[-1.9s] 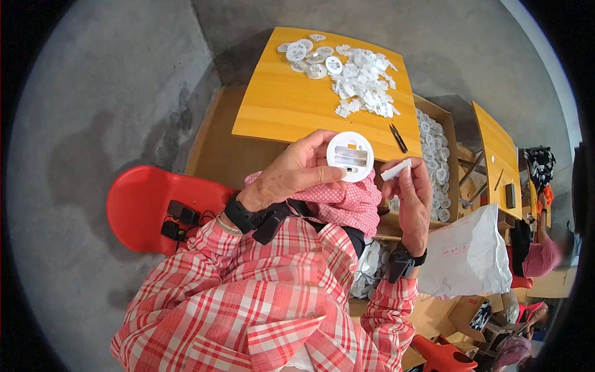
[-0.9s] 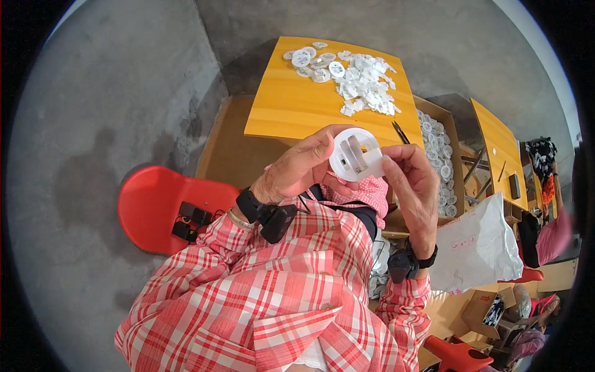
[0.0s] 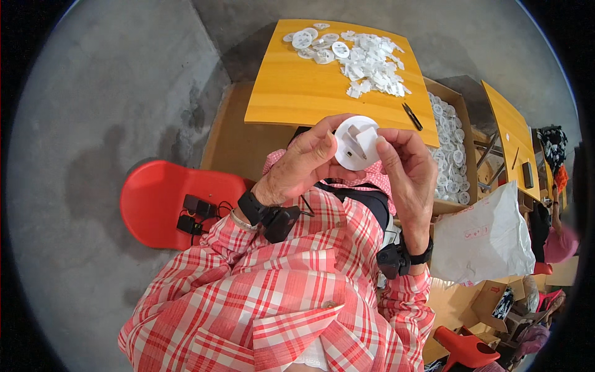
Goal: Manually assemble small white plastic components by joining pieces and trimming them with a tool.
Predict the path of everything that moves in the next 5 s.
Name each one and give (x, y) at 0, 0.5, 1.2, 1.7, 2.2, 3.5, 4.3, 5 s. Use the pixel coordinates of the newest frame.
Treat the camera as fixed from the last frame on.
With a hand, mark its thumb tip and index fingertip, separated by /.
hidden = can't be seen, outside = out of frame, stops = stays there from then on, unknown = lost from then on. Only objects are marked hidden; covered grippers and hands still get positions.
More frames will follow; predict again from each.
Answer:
white round plastic battery base: (357, 142) (358, 147) (357, 148) (355, 147) (357, 149) (357, 140) (358, 87) (358, 104)
small white plastic battery cover: (367, 141) (359, 147) (355, 147) (353, 146) (357, 148) (358, 138) (359, 87) (359, 102)
left hand: (329, 133)/(354, 119) (326, 140)/(355, 121) (326, 143)/(353, 120) (325, 141)/(352, 120) (332, 137)/(356, 123) (368, 134)/(365, 124) (352, 77)/(356, 81) (362, 96)/(359, 97)
right hand: (380, 144)/(381, 139) (374, 149)/(382, 145) (371, 150)/(378, 142) (368, 149)/(376, 144) (368, 154)/(377, 147) (359, 155)/(372, 141) (373, 109)/(370, 96) (368, 110)/(369, 105)

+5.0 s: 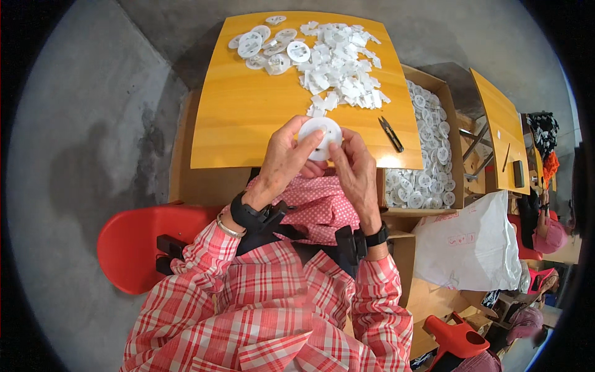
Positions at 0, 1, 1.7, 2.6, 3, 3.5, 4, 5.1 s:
white round plastic battery base: (320, 139) (324, 143) (324, 149) (327, 153) (327, 156) (383, 178) hidden hidden
small white plastic battery cover: (322, 137) (324, 142) (326, 147) (330, 151) (330, 154) (384, 177) hidden hidden
bunch of white round plastic bases: (273, 60) (273, 60) (273, 60) (273, 60) (273, 60) (273, 60) (275, 60) (281, 88)
left hand: (323, 133)/(321, 128) (322, 141)/(320, 136) (328, 145)/(324, 138) (327, 154)/(326, 136) (328, 153)/(326, 139) (329, 136)/(327, 131) (281, 75)/(275, 52) (284, 126)/(286, 111)
right hand: (333, 146)/(335, 135) (334, 152)/(334, 139) (338, 156)/(337, 141) (340, 157)/(335, 146) (342, 159)/(339, 150) (395, 183)/(393, 178) (384, 270)/(380, 274) (332, 125)/(328, 108)

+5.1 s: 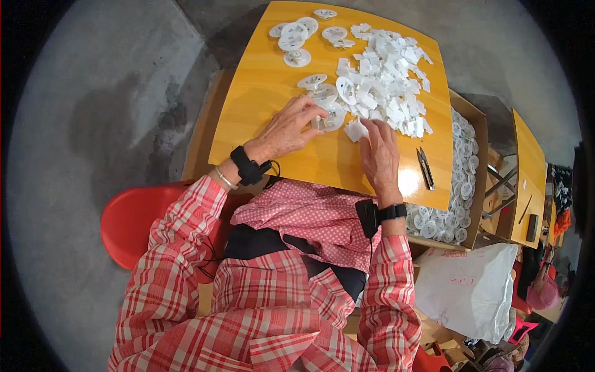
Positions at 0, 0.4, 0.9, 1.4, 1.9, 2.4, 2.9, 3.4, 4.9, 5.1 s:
white round plastic battery base: (329, 116) (328, 115) (328, 115) (328, 115) (328, 115) (328, 115) (331, 112) (322, 120) (324, 152) (324, 155)
small white plastic battery cover: hidden (314, 120) (313, 119) (333, 143) (345, 143) (367, 141) (365, 137) (367, 137) (372, 135) (368, 140)
left hand: (316, 131)/(321, 115) (315, 133)/(313, 106) (316, 134)/(314, 103) (321, 128)/(340, 138) (338, 126)/(345, 145) (344, 128)/(337, 131) (336, 131)/(336, 102) (306, 109)/(325, 115) (301, 140)/(322, 142) (301, 142)/(322, 144)
right hand: (366, 140)/(365, 122) (359, 143)/(363, 124) (358, 142)/(365, 128) (353, 148)/(360, 130) (348, 154)/(355, 139) (372, 140)/(373, 141) (373, 138)/(375, 138) (375, 137)/(377, 137) (377, 142)/(379, 135) (375, 149)/(377, 143)

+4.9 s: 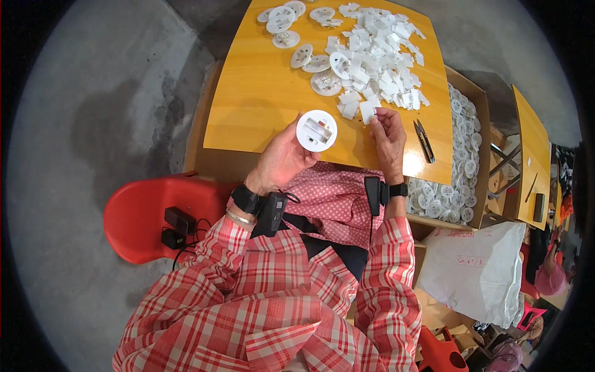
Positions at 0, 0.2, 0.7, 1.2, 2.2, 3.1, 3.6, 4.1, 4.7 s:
white round plastic battery base: (317, 130) (317, 134) (325, 139) (329, 144) (329, 144) (330, 144) (328, 144) (325, 148) (326, 150)
small white plastic battery cover: (367, 112) (364, 117) (354, 137) (334, 143) (331, 144) (332, 144) (332, 142) (328, 147) (333, 149)
left hand: (293, 121)/(315, 121) (293, 122)/(315, 123) (302, 121)/(329, 126) (305, 122)/(335, 130) (306, 123)/(337, 132) (304, 122)/(336, 131) (305, 122)/(336, 132) (310, 126)/(340, 132) (326, 140)/(341, 140)
right hand: (373, 118)/(374, 112) (371, 126)/(373, 119) (366, 146)/(369, 137) (353, 152)/(356, 144) (353, 150)/(352, 142) (353, 150)/(353, 142) (353, 153)/(349, 141) (348, 165)/(343, 140) (360, 153)/(355, 142)

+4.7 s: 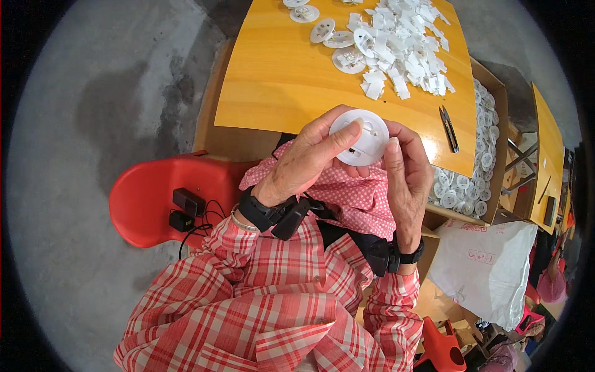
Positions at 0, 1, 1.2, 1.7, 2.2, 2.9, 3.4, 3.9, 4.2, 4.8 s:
left hand: (357, 125)/(370, 126) (335, 106)/(365, 127) (338, 110)/(369, 129) (352, 116)/(371, 132) (332, 106)/(373, 136) (343, 107)/(372, 129) (337, 106)/(370, 131) (339, 106)/(371, 134) stops
right hand: (391, 141)/(385, 128) (376, 146)/(384, 131) (378, 147)/(381, 137) (377, 148)/(383, 141) stops

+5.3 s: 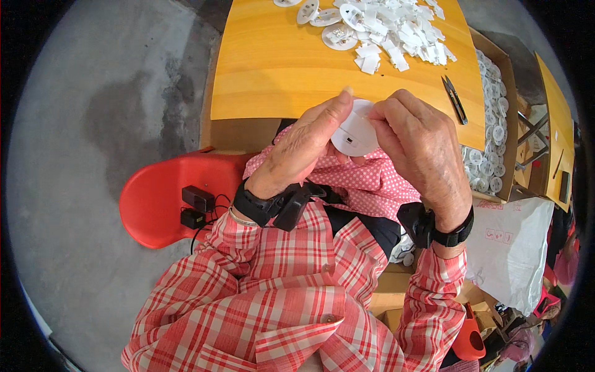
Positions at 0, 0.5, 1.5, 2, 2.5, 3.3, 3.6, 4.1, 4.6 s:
white round plastic battery base: (355, 128) (355, 126) (347, 118) (349, 119) (351, 119) (347, 118) (347, 120) (345, 110) (358, 116)
small white plastic battery cover: (357, 126) (358, 124) (349, 116) (351, 116) (353, 116) (348, 115) (348, 116) (349, 109) (361, 115)
left hand: (342, 93)/(372, 113) (340, 94)/(369, 109) (315, 78)/(363, 97) (316, 73)/(366, 100) (317, 72)/(369, 103) (313, 72)/(367, 99) (315, 73)/(363, 95) (337, 91)/(355, 88) (358, 111)/(358, 95)
right hand: (381, 125)/(387, 119) (381, 124)/(385, 117) (374, 122)/(381, 115) (377, 123)/(387, 119) (377, 123)/(387, 121) (379, 120)/(384, 115) (372, 122)/(385, 121) (380, 114)/(390, 103) (367, 134)/(378, 107)

